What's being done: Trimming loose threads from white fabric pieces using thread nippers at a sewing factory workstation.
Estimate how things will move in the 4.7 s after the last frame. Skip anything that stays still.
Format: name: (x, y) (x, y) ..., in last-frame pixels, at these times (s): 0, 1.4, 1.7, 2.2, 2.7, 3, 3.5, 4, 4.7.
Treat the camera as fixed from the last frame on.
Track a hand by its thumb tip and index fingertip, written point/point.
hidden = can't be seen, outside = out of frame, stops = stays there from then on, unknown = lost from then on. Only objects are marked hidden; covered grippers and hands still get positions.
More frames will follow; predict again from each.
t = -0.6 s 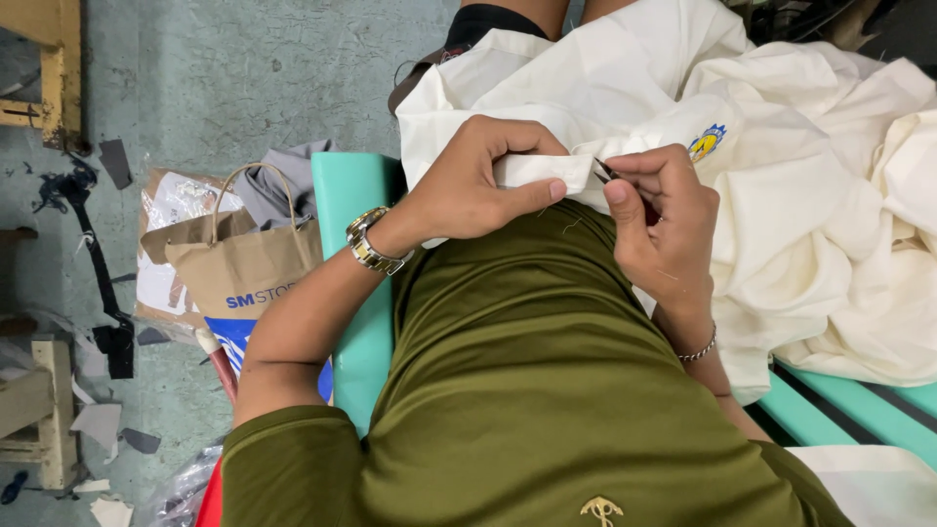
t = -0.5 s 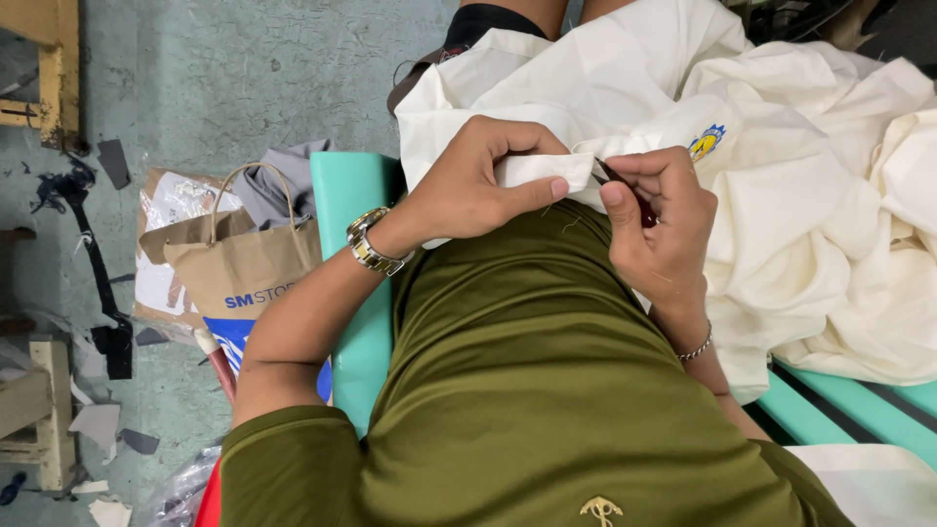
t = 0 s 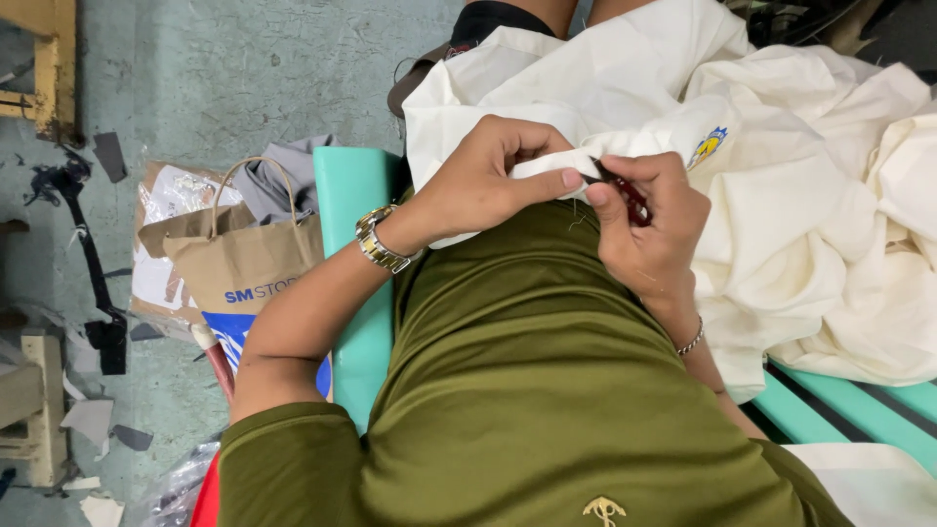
red thread nippers with black blades: (622, 192) (654, 209) (662, 207) (660, 203) (638, 208) (628, 208) (631, 205) (619, 203) (621, 203)
white shirt with blue and yellow logo: (589, 97) (590, 105) (593, 109) (598, 112) (599, 118) stops
left hand: (576, 174)/(584, 176) (510, 181)/(521, 129) (565, 182)/(573, 182) (576, 169)/(571, 184) (593, 206)/(567, 194) (592, 209)/(564, 193) (591, 206)/(568, 190) (593, 216)/(565, 194) (576, 205)/(577, 189)
right hand: (598, 179)/(613, 165) (614, 178)/(632, 178) (628, 169)/(636, 178) (661, 213)/(653, 169) (602, 195)/(626, 185) (592, 195)/(618, 184) (593, 189)/(617, 181) (581, 196)/(608, 180) (594, 195)/(612, 188)

